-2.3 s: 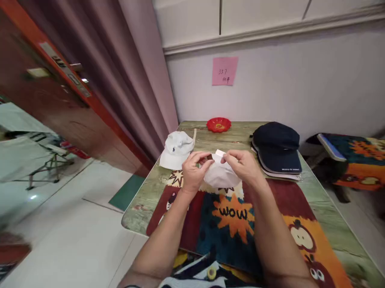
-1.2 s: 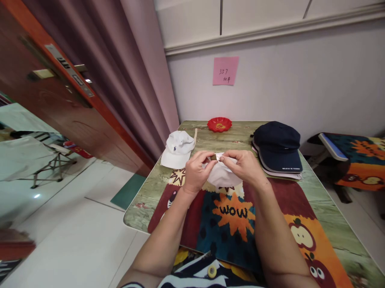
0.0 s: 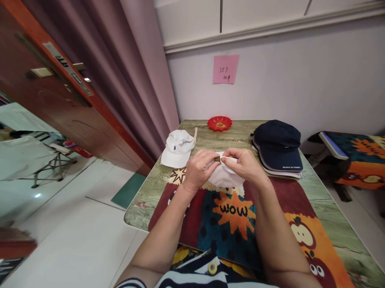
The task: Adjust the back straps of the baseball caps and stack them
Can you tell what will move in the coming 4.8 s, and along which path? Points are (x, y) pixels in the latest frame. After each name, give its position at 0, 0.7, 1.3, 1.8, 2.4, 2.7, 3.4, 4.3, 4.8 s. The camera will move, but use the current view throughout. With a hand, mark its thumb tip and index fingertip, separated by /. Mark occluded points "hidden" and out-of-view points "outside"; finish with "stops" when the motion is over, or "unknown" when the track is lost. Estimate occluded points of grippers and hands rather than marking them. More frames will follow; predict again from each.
white CK baseball cap: (224, 174) (221, 172) (221, 171) (220, 172) (220, 173) (221, 173) (221, 170) (219, 166) (216, 157)
left hand: (220, 162)/(221, 158) (216, 158)/(211, 157) (214, 156)/(209, 156) (220, 160)/(214, 160) (218, 160)/(214, 160) (222, 163)/(222, 160) (218, 161)/(215, 163) (218, 164)/(217, 166) (216, 146)/(215, 151)
right hand: (223, 159)/(225, 164) (218, 158)/(219, 163) (224, 160)/(225, 164) (219, 161)/(221, 159) (219, 164)/(223, 167) (221, 163)/(223, 166) (234, 167)/(230, 166) (222, 162)/(222, 168) (218, 146)/(221, 154)

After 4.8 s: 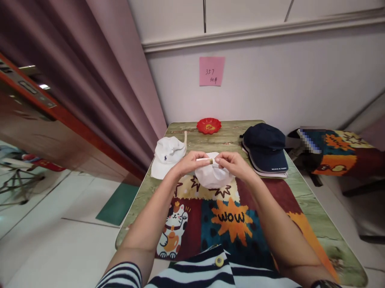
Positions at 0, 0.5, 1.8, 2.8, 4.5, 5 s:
white CK baseball cap: (214, 171) (212, 171) (210, 171) (207, 164) (267, 140) (267, 139)
left hand: (213, 162)/(211, 165) (209, 164)/(208, 167) (191, 173)/(195, 169) (196, 167)/(196, 164) (211, 187)/(212, 188) (211, 188)/(212, 188)
right hand: (215, 160)/(218, 167) (212, 162)/(216, 169) (221, 173)/(217, 169) (229, 180)/(224, 180) (284, 160)/(289, 164) (266, 147)/(297, 142)

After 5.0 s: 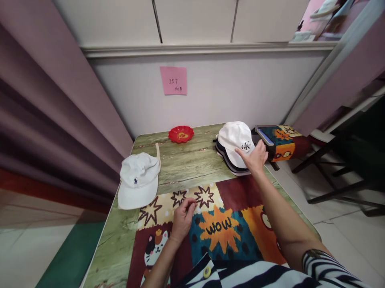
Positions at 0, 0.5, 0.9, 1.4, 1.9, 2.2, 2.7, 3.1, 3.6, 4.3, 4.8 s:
white baseball cap with polo logo: (139, 178) (139, 178) (139, 178) (145, 180) (145, 179) (143, 177) (154, 184) (198, 200) (195, 174) (191, 186) (190, 189)
left hand: (195, 204)/(197, 204) (195, 206)/(198, 206) (197, 208)/(199, 207) (132, 171)/(130, 171) (134, 172)/(135, 174) (130, 169)/(131, 171) (140, 169)/(139, 173) (168, 187)/(171, 189) (175, 172)/(174, 164) (193, 194)/(190, 184) (187, 198)/(187, 193)

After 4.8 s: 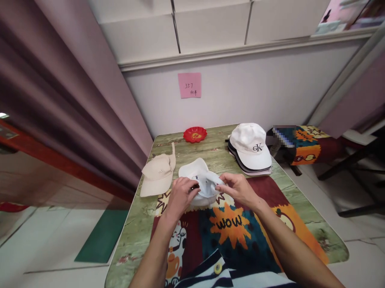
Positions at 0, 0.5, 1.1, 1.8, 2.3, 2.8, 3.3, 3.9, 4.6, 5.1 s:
white baseball cap with polo logo: (202, 182) (203, 178) (200, 183) (197, 185) (198, 186) (199, 187) (199, 188) (195, 189) stops
left hand: (199, 190)/(199, 186) (200, 169)/(201, 160) (192, 176)/(191, 171) (194, 180)/(195, 174) (194, 180)/(194, 174) (196, 181)/(194, 177) (193, 187)/(193, 182) (188, 193)/(185, 189) (188, 195)/(187, 189) (190, 192)/(188, 190)
right hand: (215, 188)/(220, 190) (227, 164)/(219, 169) (210, 172)/(211, 178) (201, 174)/(205, 181) (200, 175)/(204, 183) (201, 177)/(203, 183) (198, 181)/(201, 187) (190, 188)/(192, 191) (192, 189)/(195, 191) (194, 190)/(197, 193)

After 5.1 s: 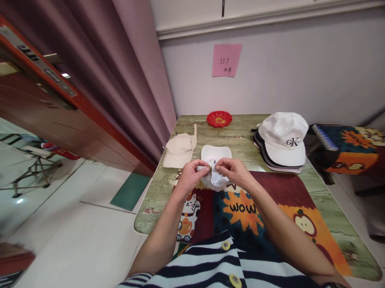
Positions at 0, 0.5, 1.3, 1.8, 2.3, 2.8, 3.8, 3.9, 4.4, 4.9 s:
left hand: (212, 169)/(209, 167) (213, 167)/(214, 166) (211, 175)/(213, 172) (207, 172)/(210, 170) (217, 164)/(218, 161) (223, 169)/(222, 167) (218, 175)/(216, 173) (217, 175)/(215, 173) (217, 173)/(214, 172) (199, 166)/(201, 160)
right hand: (216, 168)/(216, 172) (217, 165)/(216, 169) (216, 176)/(216, 178) (215, 173)/(214, 175) (221, 163)/(221, 167) (227, 166)/(230, 173) (223, 170)/(225, 176) (222, 170)/(224, 176) (221, 169)/(223, 174) (250, 164)/(246, 158)

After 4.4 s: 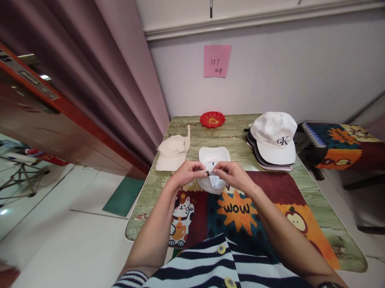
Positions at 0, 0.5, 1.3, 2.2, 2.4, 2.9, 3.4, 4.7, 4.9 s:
white baseball cap with polo logo: (214, 170) (215, 170) (218, 172) (206, 165) (208, 162) (294, 94) (278, 133) (280, 135) (280, 135)
left hand: (209, 176)/(206, 175) (191, 169)/(193, 162) (194, 154)/(196, 151) (187, 156)/(198, 150) (189, 158)/(198, 151) (219, 187)/(218, 188) (218, 187)/(219, 189) (213, 183)/(210, 181) (182, 169)/(179, 173)
right hand: (213, 171)/(215, 176) (243, 165)/(239, 158) (237, 157)/(233, 160) (238, 172)/(225, 170) (229, 173)/(226, 168) (299, 131)/(309, 120) (281, 156)/(285, 154) (225, 162)/(223, 161) (224, 162)/(223, 161)

